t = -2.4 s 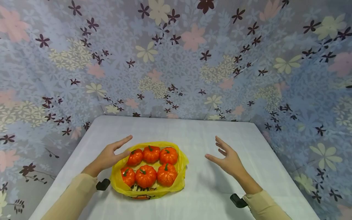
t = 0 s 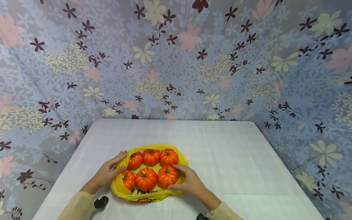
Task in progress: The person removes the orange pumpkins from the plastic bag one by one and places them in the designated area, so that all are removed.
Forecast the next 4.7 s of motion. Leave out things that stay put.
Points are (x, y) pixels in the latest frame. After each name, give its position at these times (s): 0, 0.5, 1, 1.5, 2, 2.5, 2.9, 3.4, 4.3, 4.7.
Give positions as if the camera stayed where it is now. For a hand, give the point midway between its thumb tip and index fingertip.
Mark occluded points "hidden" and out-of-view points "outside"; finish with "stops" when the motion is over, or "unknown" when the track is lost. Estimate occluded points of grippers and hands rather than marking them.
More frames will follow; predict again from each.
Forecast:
small orange pumpkin: (168, 177) (168, 176) (168, 174) (171, 164) (187, 156) (210, 151) (229, 149) (240, 153) stops
right hand: (174, 175) (173, 175) (173, 172) (178, 163) (194, 155) (216, 150) (235, 149) (247, 153) (250, 145) (242, 137)

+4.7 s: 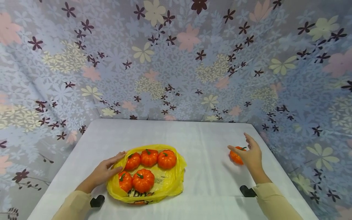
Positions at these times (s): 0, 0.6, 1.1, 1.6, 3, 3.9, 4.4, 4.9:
small orange pumpkin: (167, 159) (167, 159) (167, 159) (167, 159) (168, 159) (173, 148) (185, 145) (207, 147)
right hand: (240, 138) (218, 139) (196, 147) (180, 151) (172, 157) (177, 147) (190, 143) (211, 145)

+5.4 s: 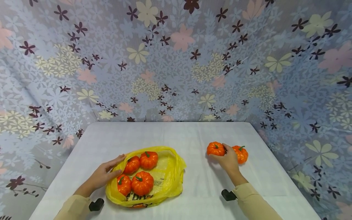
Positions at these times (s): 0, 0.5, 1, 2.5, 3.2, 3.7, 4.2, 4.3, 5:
small orange pumpkin: (142, 183) (142, 183) (142, 183) (142, 183) (142, 183) (142, 183) (143, 184) (143, 184) (146, 172)
right hand: (221, 149) (223, 151) (223, 148) (184, 147) (163, 165) (151, 178) (148, 180) (148, 181) (152, 171)

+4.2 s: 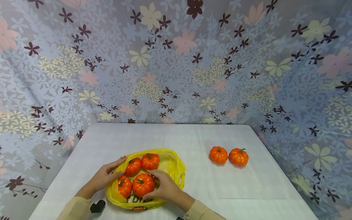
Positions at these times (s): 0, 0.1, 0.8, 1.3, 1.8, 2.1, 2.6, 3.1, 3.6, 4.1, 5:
small orange pumpkin: (144, 185) (144, 185) (147, 174) (167, 156) (189, 147) (194, 150) (198, 154) stops
right hand: (149, 182) (149, 182) (152, 172) (172, 155) (194, 146) (200, 149) (203, 154) (204, 154) (196, 151) (172, 157) (161, 161)

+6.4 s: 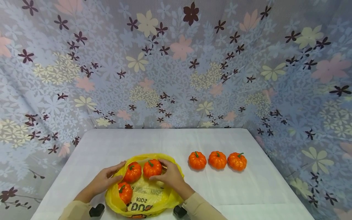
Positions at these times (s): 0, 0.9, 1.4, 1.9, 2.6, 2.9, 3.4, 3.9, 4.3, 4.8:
small orange pumpkin: (152, 169) (161, 165) (168, 163) (174, 162) (187, 162) (195, 163) (210, 168) (221, 174) (228, 178) (237, 182)
right hand: (158, 167) (168, 163) (174, 161) (180, 161) (193, 161) (201, 163) (217, 167) (227, 172) (235, 177) (244, 181)

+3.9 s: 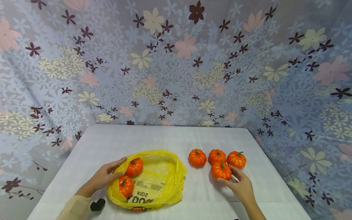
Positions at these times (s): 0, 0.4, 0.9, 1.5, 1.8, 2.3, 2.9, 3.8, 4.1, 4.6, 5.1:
small orange pumpkin: (221, 172) (228, 176) (237, 180) stops
right hand: (227, 169) (234, 175) (243, 179) (245, 169) (236, 159) (206, 154) (182, 160) (147, 177) (139, 182) (132, 185) (129, 185)

